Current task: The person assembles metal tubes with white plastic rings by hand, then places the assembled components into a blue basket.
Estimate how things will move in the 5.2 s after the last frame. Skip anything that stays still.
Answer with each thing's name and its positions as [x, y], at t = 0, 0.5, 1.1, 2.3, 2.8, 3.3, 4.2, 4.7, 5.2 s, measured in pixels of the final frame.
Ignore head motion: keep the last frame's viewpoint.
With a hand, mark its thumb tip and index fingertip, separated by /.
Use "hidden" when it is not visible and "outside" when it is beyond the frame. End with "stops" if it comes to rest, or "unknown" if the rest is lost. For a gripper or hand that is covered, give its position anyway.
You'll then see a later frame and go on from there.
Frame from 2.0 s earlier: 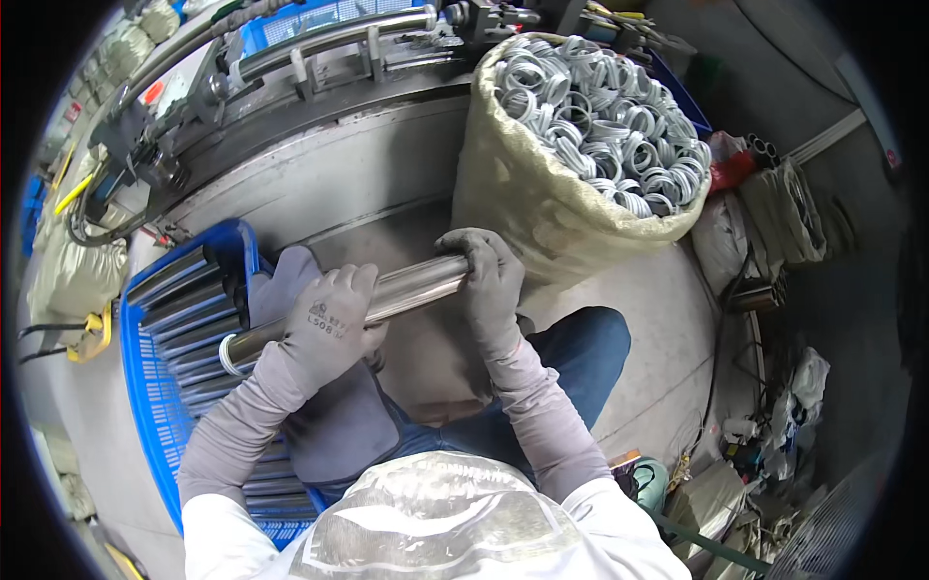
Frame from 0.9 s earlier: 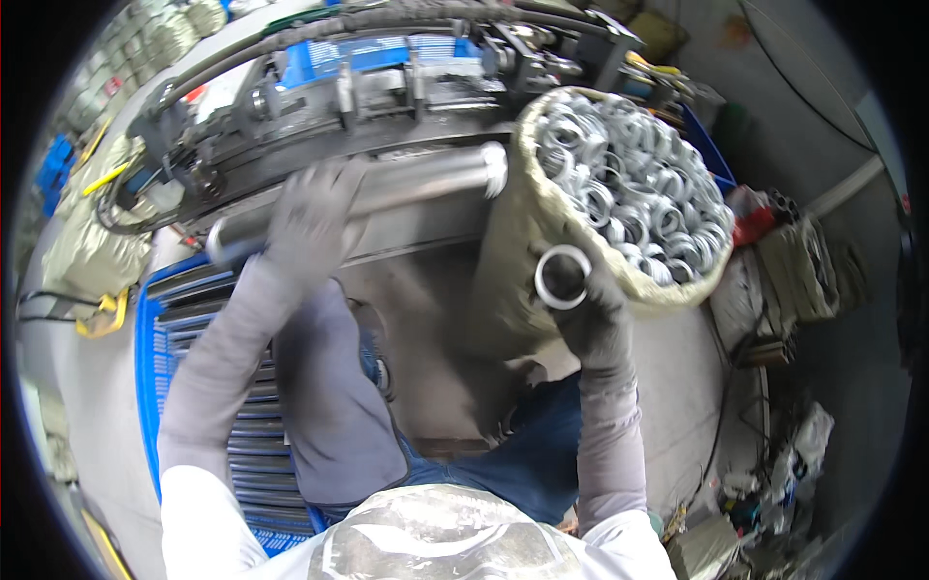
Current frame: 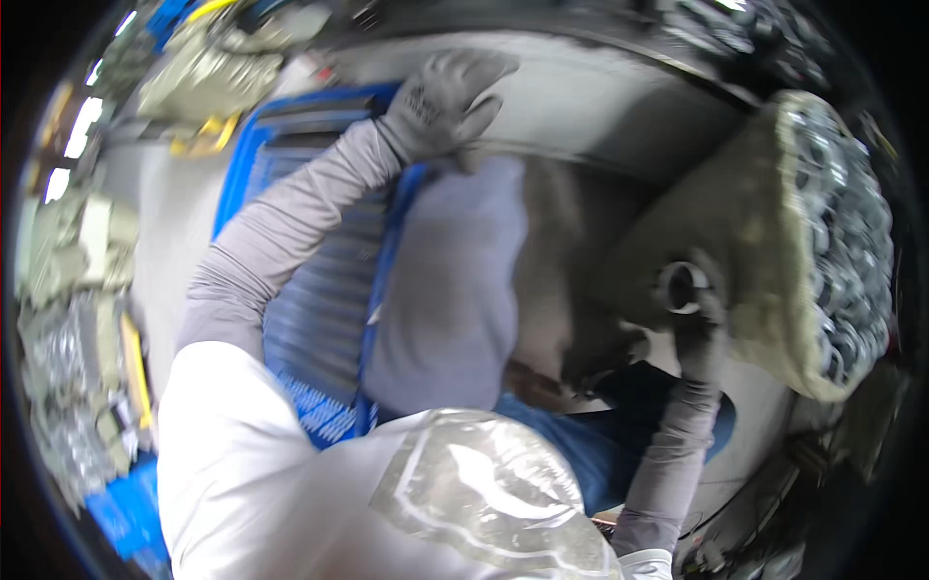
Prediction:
shiny metal tube: hidden [308, 391] [309, 304] [476, 280] [371, 59] [490, 264] [492, 268] [506, 275] [510, 279]
white plastic ring: [681, 287] [683, 285] [653, 292] [612, 296] [547, 241] [322, 282] [326, 274] [336, 273] [334, 272]
white plastic ring: hidden hidden hidden hidden hidden hidden hidden [729, 313] [658, 305]
left hand: [483, 107]/[501, 66] [337, 393]/[339, 375] [324, 296]/[316, 274] [557, 343]/[604, 306] [375, 54]/outside [496, 285]/[514, 234] [514, 290]/[534, 231] [516, 296]/[542, 238] [516, 303]/[544, 243]
right hand: [701, 285]/[682, 258] [666, 287]/[687, 244] [693, 274]/[644, 249] [625, 281]/[620, 263] [846, 223]/[863, 214] [839, 147]/[836, 149] [822, 260]/[825, 245] [741, 302]/[725, 258] [652, 287]/[643, 255]

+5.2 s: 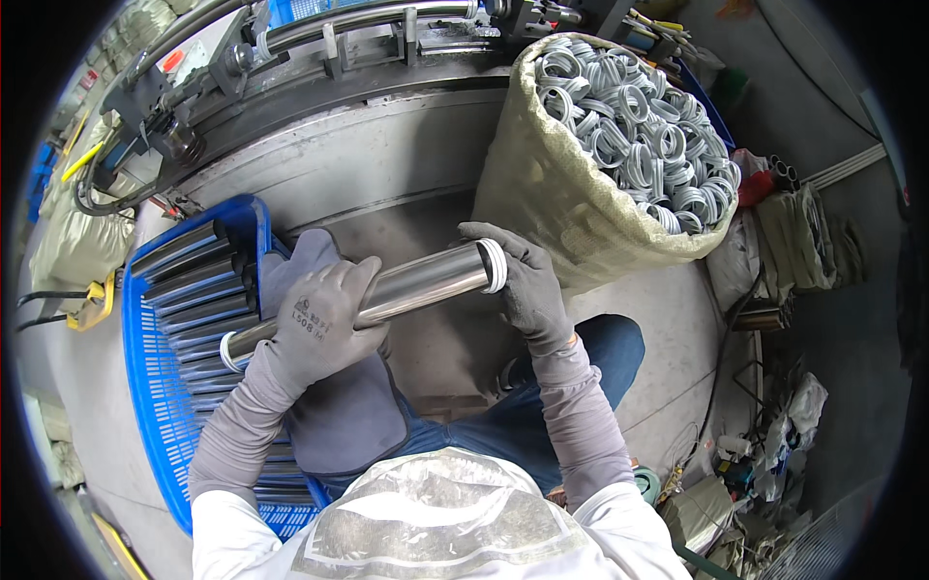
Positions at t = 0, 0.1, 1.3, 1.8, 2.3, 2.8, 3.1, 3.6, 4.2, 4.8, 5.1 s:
shiny metal tube: [360, 303] [359, 304] [365, 303] [327, 117] [373, 3] [369, 19] stops
shiny metal tube: hidden hidden hidden hidden hidden hidden [268, 496] [269, 483] [267, 493] [333, 319] [369, 298]
white plastic ring: [229, 351] [229, 352] [229, 353] [173, 168] [258, 36] hidden hidden hidden hidden hidden [268, 45]
white plastic ring: [493, 265] [493, 263] [477, 265] [493, 93] outside hidden hidden hidden hidden hidden hidden
white plastic ring: hidden hidden hidden hidden [686, 167] [671, 239] [572, 267] [524, 275] [504, 279] [495, 270] [497, 269]
left hand: [377, 322]/[374, 263] [377, 321]/[374, 262] [378, 322]/[374, 266] [321, 140]/[333, 84] [371, 15]/outside [301, 169]/[301, 139] [270, 425]/[265, 412] [297, 474]/[295, 460] [292, 487]/[283, 470] [374, 320]/[377, 266] [411, 319]/[398, 263]
right hand: [478, 254]/[462, 234] [483, 246]/[463, 227] [467, 250]/[456, 232] [626, 171]/[636, 164] [664, 169]/[679, 160] [666, 239]/[687, 188] [593, 259]/[574, 229] [524, 262]/[509, 235] [524, 261]/[495, 247] [501, 246]/[469, 230] [497, 248]/[479, 238]

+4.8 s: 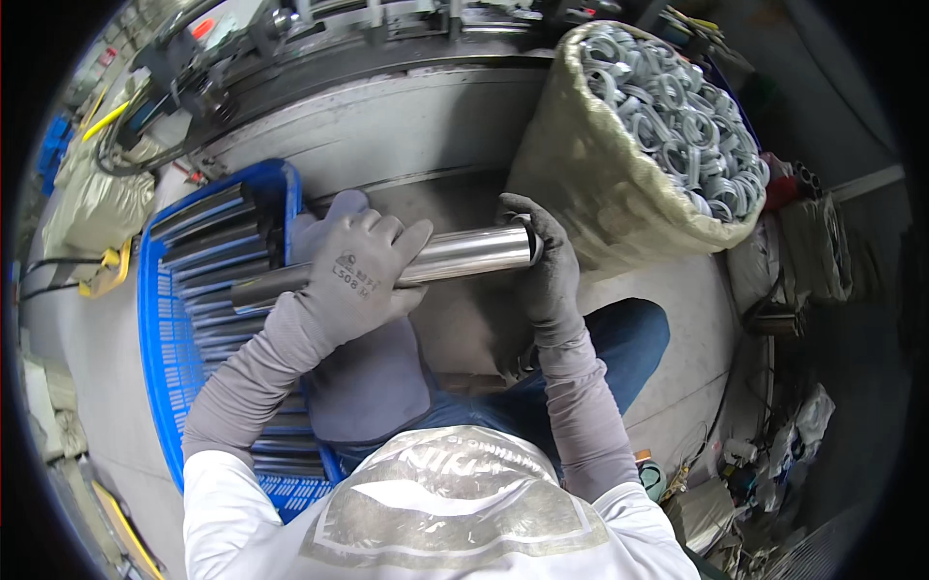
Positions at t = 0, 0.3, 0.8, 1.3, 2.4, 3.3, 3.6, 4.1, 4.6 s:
shiny metal tube: [380, 265] [416, 250] [465, 238] [292, 82] [424, 241] [413, 242] [400, 243] [403, 37] outside
white plastic ring: [533, 242] [541, 238] [557, 242] [406, 196] [264, 283] [255, 290] [249, 290] [242, 102] [287, 21]
white plastic ring: hidden hidden hidden hidden [545, 230] [540, 214] [531, 220] [556, 26] outside
white plastic ring: hidden hidden hidden hidden hidden hidden [702, 135] [555, 230] [527, 244]
left hand: [409, 283]/[417, 227] [445, 286]/[437, 228] [453, 300]/[460, 242] [286, 108]/[293, 67] [435, 273]/[435, 227] [384, 273]/[385, 219] [385, 277]/[387, 222] [399, 73]/[411, 21] [411, 1]/outside
right hand: [541, 218]/[509, 200] [537, 220]/[518, 210] [541, 223]/[533, 211] [687, 156]/[712, 157] [555, 206]/[519, 201] [676, 121]/[709, 105] [683, 137]/[697, 117] [570, 226]/[549, 198] [537, 235]/[518, 234]

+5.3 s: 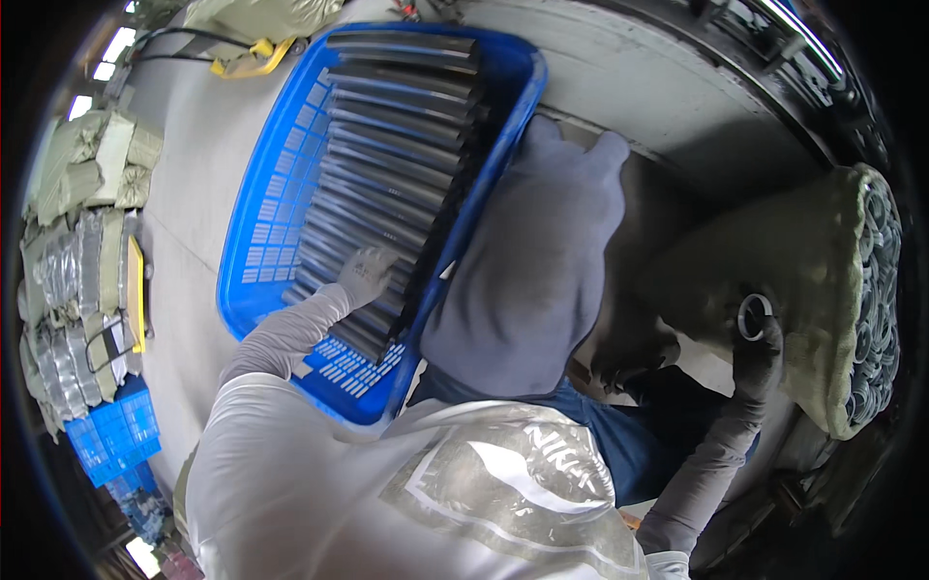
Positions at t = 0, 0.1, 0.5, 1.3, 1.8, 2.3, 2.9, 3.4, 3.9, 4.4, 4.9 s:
shiny metal tube: [334, 322] [334, 322] [343, 313] [682, 293] [674, 286] [836, 154] [720, 290] [705, 283] [690, 276] [665, 256] [683, 228]
white plastic ring: [753, 318] [756, 316] [742, 320] [725, 312] [706, 297] [776, 285] [527, 200] [518, 190] [502, 198] [474, 190] [479, 176]
white plastic ring: hidden hidden hidden hidden hidden hidden [805, 310] [759, 323] [800, 353] [786, 332] [816, 303]
left hand: [389, 275]/[394, 258] [380, 299]/[386, 281] [377, 299]/[382, 284] [659, 301]/[708, 257] [666, 311]/[714, 273] [724, 70]/[741, 32] [654, 274]/[690, 232] [649, 278]/[676, 247] [612, 267]/[657, 214] [610, 265]/[644, 215] [634, 236]/[670, 185]
right hand: [760, 319]/[756, 290] [749, 316]/[755, 286] [748, 314]/[743, 279] [748, 297]/[726, 269] [716, 277]/[710, 261] [865, 339]/[882, 332] [817, 332]/[829, 299] [783, 311]/[760, 278] [830, 314]/[831, 289] [887, 295]/[900, 276] [818, 357]/[813, 299]

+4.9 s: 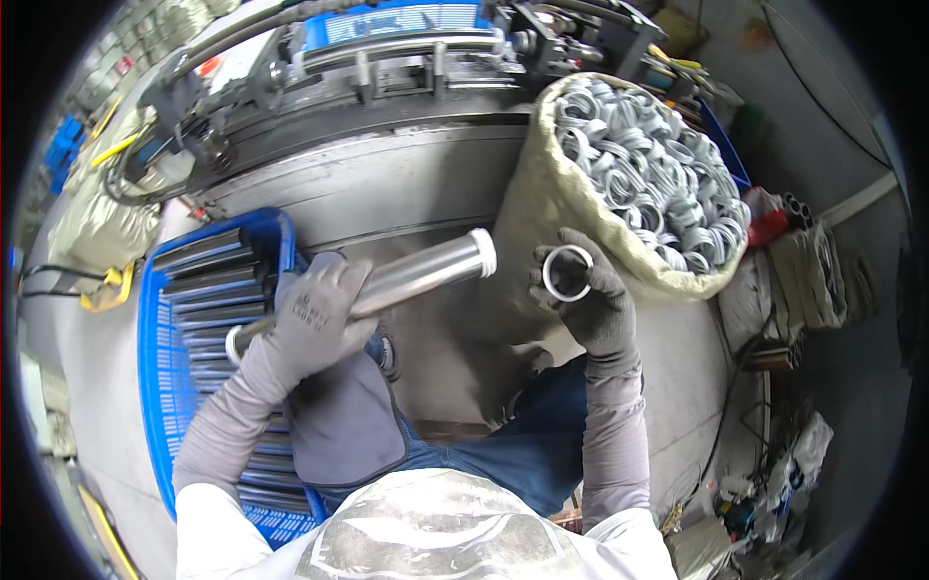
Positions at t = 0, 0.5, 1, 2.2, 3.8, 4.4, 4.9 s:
shiny metal tube: [360, 294] [384, 55] [386, 48] hidden [401, 47] stops
shiny metal tube: hidden hidden hidden [239, 397] [237, 198] [368, 310] [380, 318]
white plastic ring: [235, 345] [250, 85] [281, 72] hidden [302, 68] stops
white plastic ring: [483, 252] [523, 52] [491, 45] hidden [501, 43] stops
white plastic ring: [568, 273] [513, 304] [501, 312] [496, 311] [356, 301] [253, 359] [253, 355]
white plastic ring: hidden hidden hidden hidden hidden [597, 211] [514, 296]
left hand: [369, 316]/[367, 265] [384, 80]/[397, 32] [391, 62]/[406, 27] [252, 402]/[244, 378] [275, 228]/[269, 177] [377, 329]/[376, 280] [393, 338]/[389, 299]
right hand: [594, 268]/[564, 232] [514, 326]/[507, 292] [504, 315]/[491, 294] [514, 291]/[486, 278] [633, 197]/[652, 172] [589, 243]/[612, 198] [502, 302]/[498, 256]

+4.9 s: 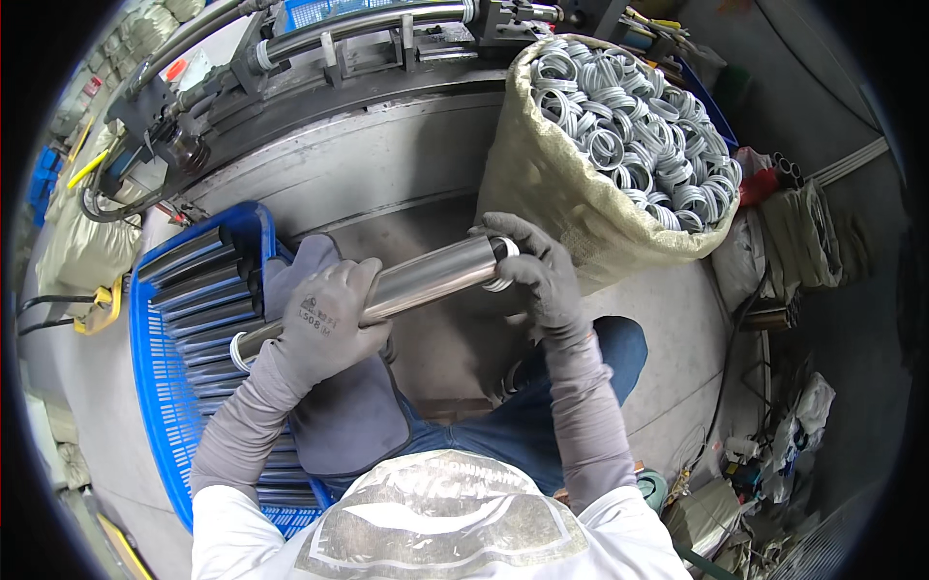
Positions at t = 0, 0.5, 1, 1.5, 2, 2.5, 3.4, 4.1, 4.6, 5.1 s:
shiny metal tube: [366, 299] [372, 306] [342, 301] [335, 316] [326, 237] [364, 7] [401, 14] hidden hidden hidden
shiny metal tube: hidden hidden hidden hidden hidden hidden [279, 499] [230, 384] [341, 321] [336, 324]
white plastic ring: [239, 352] [239, 350] [223, 366] [215, 369] [196, 292] [239, 52] hidden hidden hidden hidden
white plastic ring: [502, 264] [498, 273] [451, 247] [457, 275] [459, 198] outside hidden hidden hidden hidden
white plastic ring: hidden hidden hidden hidden [516, 263] [510, 260] [523, 270] [491, 281] [469, 283] [452, 291]
left hand: [381, 318]/[373, 278] [388, 324]/[378, 290] [359, 326]/[350, 266] [358, 339]/[359, 280] [339, 256]/[343, 199] [377, 17]/outside [262, 400]/[258, 381] [248, 389]/[229, 368] [416, 321]/[401, 285] [425, 322]/[411, 288]
right hand: [491, 271]/[483, 223] [491, 246]/[475, 234] [574, 169]/[595, 128] [615, 143]/[624, 114] [518, 273]/[512, 266] [513, 253]/[498, 242] [517, 269]/[515, 265] [508, 251]/[474, 254] [475, 256]/[448, 255] [460, 270]/[446, 265]

